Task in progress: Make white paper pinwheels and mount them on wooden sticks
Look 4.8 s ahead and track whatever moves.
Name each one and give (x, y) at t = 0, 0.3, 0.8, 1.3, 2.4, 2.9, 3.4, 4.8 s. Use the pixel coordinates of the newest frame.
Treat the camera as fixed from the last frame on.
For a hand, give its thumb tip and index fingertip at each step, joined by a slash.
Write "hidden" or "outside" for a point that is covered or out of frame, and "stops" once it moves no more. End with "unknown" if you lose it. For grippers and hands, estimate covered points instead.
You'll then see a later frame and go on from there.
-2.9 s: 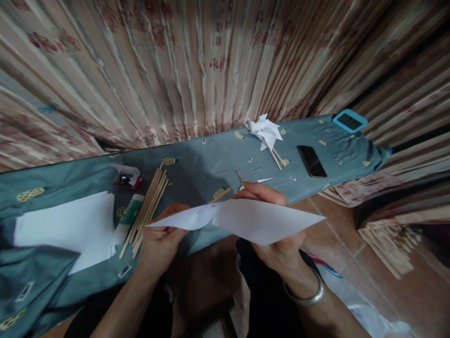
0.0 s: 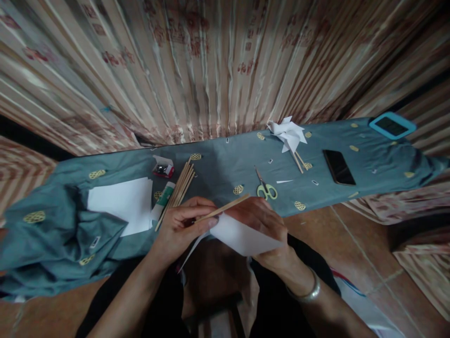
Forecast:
white paper pinwheel: (229, 233) (229, 234) (228, 225) (241, 214) (240, 213) (240, 215) (241, 213) (238, 202)
wooden stick: (218, 210) (220, 212) (217, 194) (225, 199) (223, 203) (222, 204) (221, 205) hidden
left hand: (218, 220)/(222, 215) (218, 220)/(224, 217) (214, 206)/(219, 205) (217, 211)/(221, 210) (215, 212)/(222, 207) (215, 212)/(221, 207) (215, 213)/(222, 207) (221, 224)/(216, 239)
right hand: (235, 229)/(221, 211) (235, 228)/(220, 210) (242, 221)/(227, 212) (254, 214)/(241, 201) (250, 211)/(244, 199) stops

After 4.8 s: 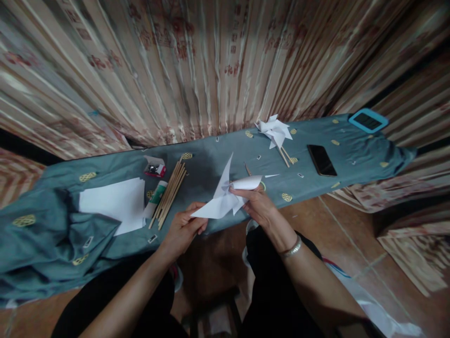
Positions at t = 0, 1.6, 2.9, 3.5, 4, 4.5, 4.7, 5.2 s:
white paper pinwheel: (226, 195) (199, 221) (199, 218) (201, 216) (200, 215) stops
wooden stick: hidden (194, 277) (200, 270) (204, 271) (203, 271) (204, 268) (203, 263) (203, 259)
left hand: (210, 216)/(206, 231) (201, 249)/(203, 248) (204, 245)/(205, 242) (206, 246)/(209, 243) (205, 244)/(209, 242) (203, 245)/(208, 241) (205, 250)/(207, 245) (206, 250)/(207, 244)

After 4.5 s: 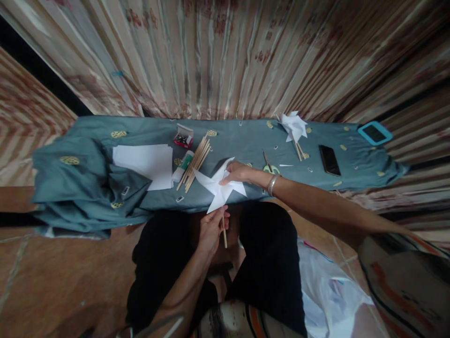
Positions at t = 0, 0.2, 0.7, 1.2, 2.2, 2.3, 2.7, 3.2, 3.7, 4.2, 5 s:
white paper pinwheel: (221, 185) (220, 186) (221, 182) (223, 175) (233, 134) (232, 134) (231, 130) (231, 129) (232, 129) (229, 127) (232, 125)
wooden stick: (224, 227) (223, 224) (223, 220) (224, 216) (232, 169) (231, 168) (231, 166) (231, 164) (231, 164) (231, 161) (234, 159)
left hand: (227, 208)/(227, 208) (228, 212)/(226, 211) (229, 212)/(226, 210) (229, 206)/(227, 205) (234, 163)/(236, 162) (235, 161)/(236, 161) (234, 160)/(235, 160) (237, 158)/(234, 158) (235, 159)/(234, 159) (235, 156)/(234, 157) (237, 156)/(234, 158)
right hand: (220, 185)/(225, 182) (220, 185)/(224, 181) (219, 183)/(224, 178) (225, 171)/(230, 176) (250, 141)/(250, 146) (249, 142)/(249, 146) (250, 142)/(250, 148) (244, 146)/(244, 154) (239, 148)/(240, 159) (238, 157)/(239, 169) (230, 172)/(235, 180)

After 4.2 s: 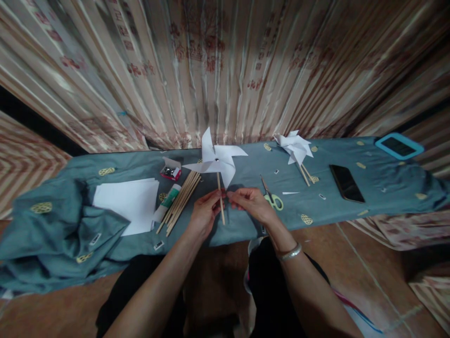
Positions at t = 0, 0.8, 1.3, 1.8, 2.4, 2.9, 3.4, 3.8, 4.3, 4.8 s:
white paper pinwheel: (217, 160) (218, 158) (222, 158) (228, 159) stops
wooden stick: (221, 197) (222, 195) (224, 195) (226, 197) (226, 196) (227, 199) stops
left hand: (224, 191)/(224, 191) (225, 192)/(224, 192) (228, 197)/(224, 194) (231, 200)/(227, 197) stops
right hand: (226, 194)/(231, 205) (214, 215)/(225, 221) (232, 192)/(234, 197) (238, 176)/(244, 171) (236, 176)/(241, 172) (227, 181)/(234, 178) (260, 168)/(263, 171) (254, 170)/(259, 165) (249, 173)/(251, 170) (243, 173)/(243, 176)

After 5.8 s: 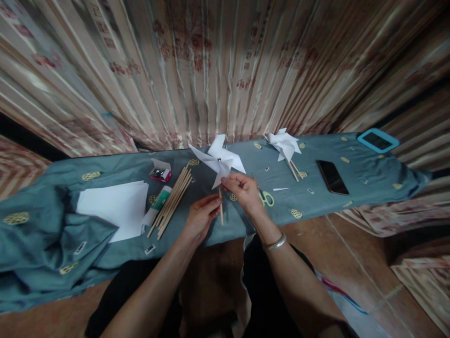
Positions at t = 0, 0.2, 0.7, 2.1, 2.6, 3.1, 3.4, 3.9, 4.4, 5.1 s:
white paper pinwheel: (219, 160) (219, 157) (223, 156) (274, 141) (271, 144) stops
wooden stick: (221, 201) (221, 200) (227, 200) (284, 161) (283, 167) stops
left hand: (226, 200)/(221, 196) (226, 199)/(222, 195) (231, 198)/(227, 194) (235, 202)/(230, 198) (230, 206)/(227, 201) (186, 217)/(190, 212) (142, 226)/(148, 217) (133, 235)/(141, 230) (118, 230)/(119, 231) (99, 228)/(102, 229)
right hand: (220, 178)/(223, 182) (220, 183)/(223, 187) (222, 190)/(226, 186) (279, 160)/(280, 158) (278, 161)/(283, 159) (208, 198)/(203, 199) (194, 201)/(189, 202) (188, 202)/(184, 203) stops

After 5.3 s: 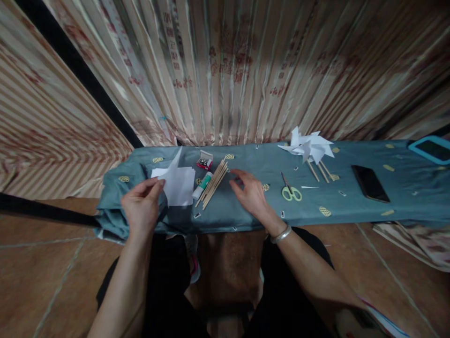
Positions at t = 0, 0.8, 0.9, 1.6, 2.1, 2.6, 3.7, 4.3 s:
white paper folded into a triangle: (171, 175) (255, 191) (254, 190) (252, 188) (252, 188) (252, 188) (258, 191) (257, 182)
left hand: (168, 182)/(166, 181) (242, 204)/(245, 201) (241, 200)/(243, 194) (250, 215)/(252, 198) (250, 216)/(251, 198) (251, 217)/(250, 198) (246, 217)/(249, 201) (243, 217)/(245, 200)
right hand: (232, 182)/(229, 172) (263, 202)/(259, 201) (264, 195)/(262, 196) (262, 186)/(263, 187) (263, 185)/(263, 185) (263, 183)/(265, 179) (286, 202)/(289, 189) (286, 182)/(275, 186)

